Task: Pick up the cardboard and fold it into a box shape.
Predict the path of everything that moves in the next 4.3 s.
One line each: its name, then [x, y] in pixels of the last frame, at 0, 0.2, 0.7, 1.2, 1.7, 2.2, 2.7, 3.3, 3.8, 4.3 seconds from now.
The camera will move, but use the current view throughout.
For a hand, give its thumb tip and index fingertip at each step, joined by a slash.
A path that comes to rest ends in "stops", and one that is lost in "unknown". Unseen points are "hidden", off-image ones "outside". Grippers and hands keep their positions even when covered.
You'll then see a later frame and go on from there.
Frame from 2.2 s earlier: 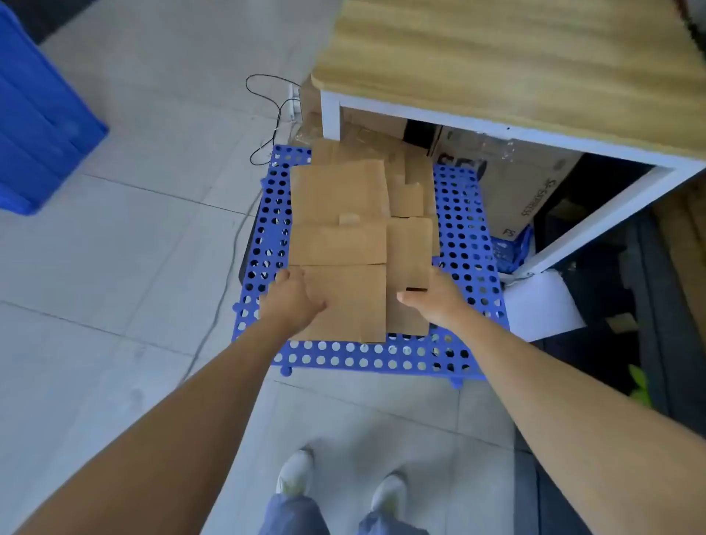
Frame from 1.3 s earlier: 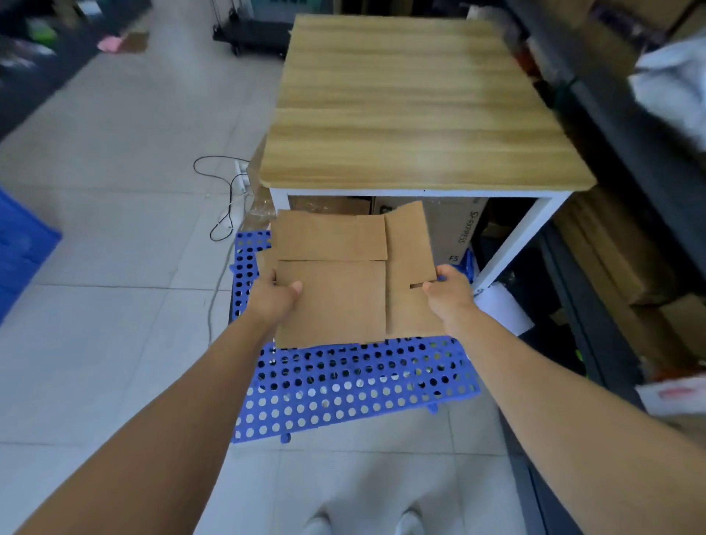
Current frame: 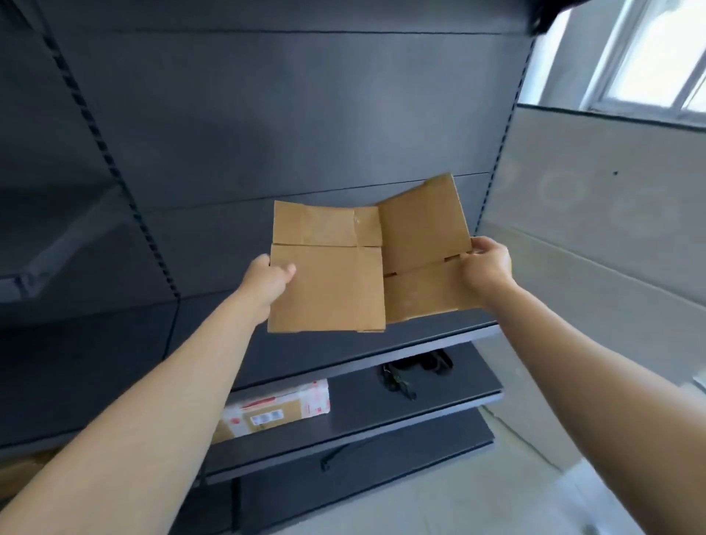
brown cardboard box: [427, 249] [444, 239] [474, 230] [461, 242] [456, 233] [471, 255] [473, 256] [472, 266] stops
brown cardboard box: [328, 268] [349, 252] [389, 263] [390, 278] [395, 283] stops
left hand: [291, 262]/[276, 257] [316, 247]/[295, 239] [362, 261]/[342, 257] [370, 277]/[350, 276] [409, 233]/[391, 224] [443, 236]/[435, 234] [453, 231]/[449, 237] [458, 246]/[444, 252] [447, 245]/[438, 249] [454, 252]/[438, 248]
right hand: [471, 258]/[456, 245] [486, 251]/[476, 238] [508, 234]/[502, 224] [486, 232]/[482, 224] [483, 213]/[464, 210] [483, 238]/[470, 236] [495, 238]/[497, 243] [495, 247]/[493, 234] [499, 254]/[485, 244] [486, 232]/[478, 243]

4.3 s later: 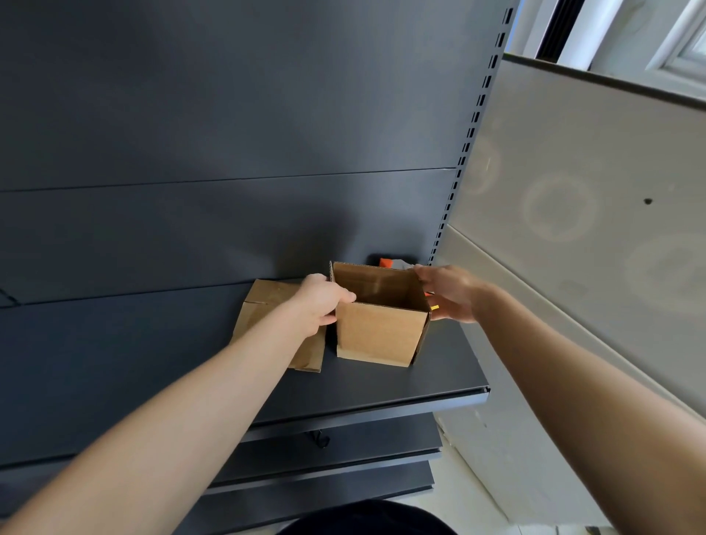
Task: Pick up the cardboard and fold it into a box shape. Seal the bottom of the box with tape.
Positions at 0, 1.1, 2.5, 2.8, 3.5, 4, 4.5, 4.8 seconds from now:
orange tape dispenser: [400, 266] [400, 266] [400, 266] [400, 266] [400, 266] [420, 275] [430, 257] [438, 233]
left hand: [354, 299]/[341, 284] [352, 296]/[348, 273] [363, 298]/[349, 283] [364, 302]/[340, 264] [372, 303]/[369, 299] stops
right hand: [413, 271]/[398, 285] [403, 265]/[406, 277] [403, 283]/[398, 293] [401, 262]/[396, 288] [403, 303]/[395, 290] [428, 288]/[428, 285] [438, 270]/[435, 271] [450, 212]/[446, 235]

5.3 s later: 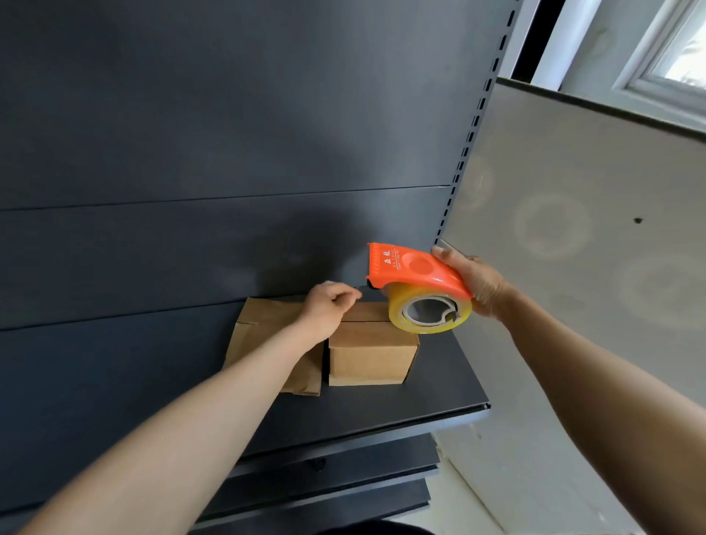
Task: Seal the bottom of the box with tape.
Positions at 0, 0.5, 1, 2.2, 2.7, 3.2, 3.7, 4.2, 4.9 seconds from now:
orange tape dispenser: [420, 287] [418, 288] [404, 291] [405, 302] [403, 302] [403, 302] [402, 302] [408, 300] [539, 299]
left hand: [355, 293]/[361, 297] [364, 273]/[368, 283] [349, 294]/[354, 299] [316, 312]/[312, 322] [329, 325]/[325, 334] [339, 326]/[332, 343] [332, 339]/[332, 300] [368, 344]/[355, 294] [366, 348]/[358, 296]
right hand: [429, 252]/[425, 273] [423, 253]/[422, 275] [405, 252]/[414, 273] [377, 278]/[408, 284] [375, 278]/[403, 285] [371, 280]/[402, 286] [372, 275]/[404, 283] [382, 269]/[411, 281] [535, 281]/[535, 290]

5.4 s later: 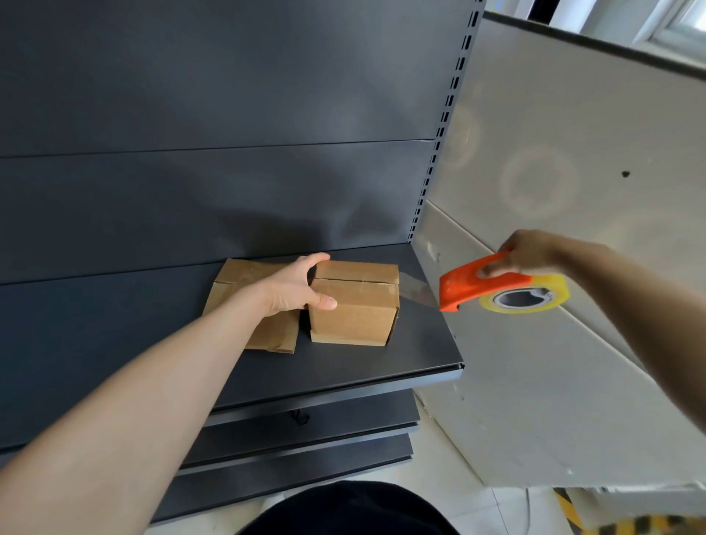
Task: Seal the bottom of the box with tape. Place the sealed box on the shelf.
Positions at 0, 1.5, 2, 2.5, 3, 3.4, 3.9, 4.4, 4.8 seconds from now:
brown cardboard box: [354, 302] [354, 299] [363, 303] [362, 303] [361, 273] [344, 273] [192, 252] [1, 321] outside
orange tape dispenser: [504, 283] [394, 266] [402, 264] stops
left hand: [334, 306]/[332, 256] [338, 306]/[332, 254] [341, 277]/[320, 258] [331, 272]/[325, 277] [324, 280]/[306, 251] [308, 267]/[296, 272] [134, 264]/[123, 260] outside outside
right hand: [475, 273]/[500, 273] [409, 273]/[400, 274] [385, 277]/[392, 267] [386, 282]/[396, 274] [394, 231]/[394, 263] [389, 228]/[376, 259] [228, 207]/[238, 233] [90, 262]/[112, 288] [86, 276]/[102, 293]

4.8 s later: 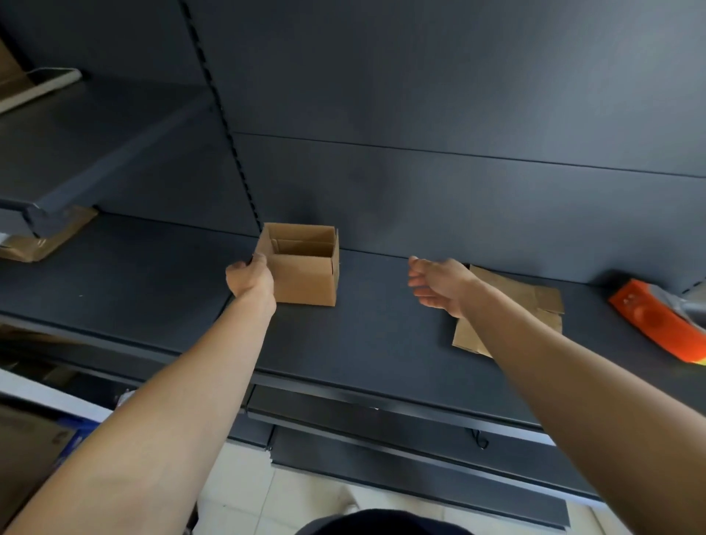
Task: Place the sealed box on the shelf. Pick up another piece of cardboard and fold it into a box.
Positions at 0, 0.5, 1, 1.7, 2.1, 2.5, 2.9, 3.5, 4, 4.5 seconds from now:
brown cardboard box: [510, 313] [510, 313] [515, 323] [574, 308] [576, 313] [587, 316] [613, 324] [617, 329] [636, 332] [627, 328]
left hand: [259, 254]/[250, 264] [423, 279]/[432, 273] [493, 321]/[464, 306] [579, 250]/[512, 231] [575, 270]/[520, 243] [567, 290]/[529, 243] [600, 306]/[586, 274] [604, 314]/[586, 273] [627, 304]/[632, 286] [612, 306]/[617, 270]
right hand: [411, 260]/[409, 276] [504, 283]/[500, 294] [564, 334]/[559, 337] [631, 295]/[599, 269] [630, 289]/[618, 299] [631, 298]/[643, 323] [675, 283]/[675, 313] [672, 284]/[673, 314] [684, 280]/[696, 315] outside/[680, 311]

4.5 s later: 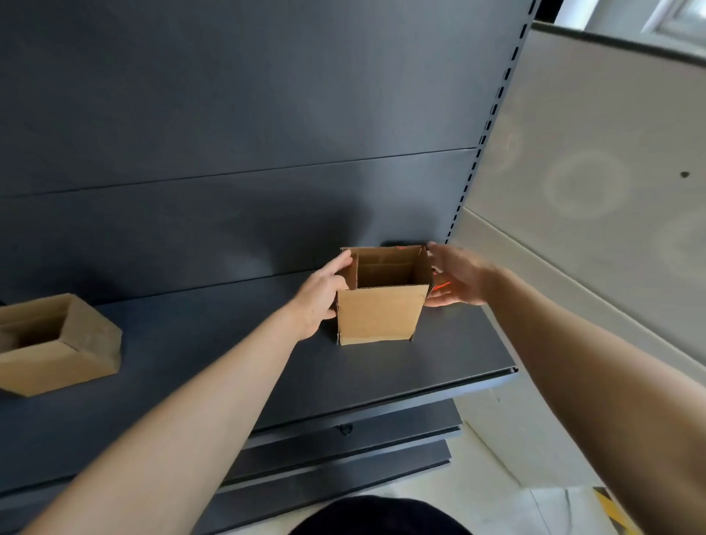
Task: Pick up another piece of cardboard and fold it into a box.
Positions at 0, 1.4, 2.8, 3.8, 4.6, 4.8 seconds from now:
brown cardboard box: [382, 295] [393, 295] [390, 297] [390, 303] stops
orange tape dispenser: [437, 282] [437, 282] [437, 282] [433, 273] [423, 231] [411, 247]
left hand: [345, 286]/[350, 251] [363, 291]/[362, 263] [375, 286]/[350, 263] [377, 282]/[367, 283] stops
right hand: [424, 246]/[409, 269] [421, 261]/[418, 280] [411, 236]/[399, 282] [428, 250]/[443, 266] [434, 194]/[427, 218] [416, 211]/[415, 234]

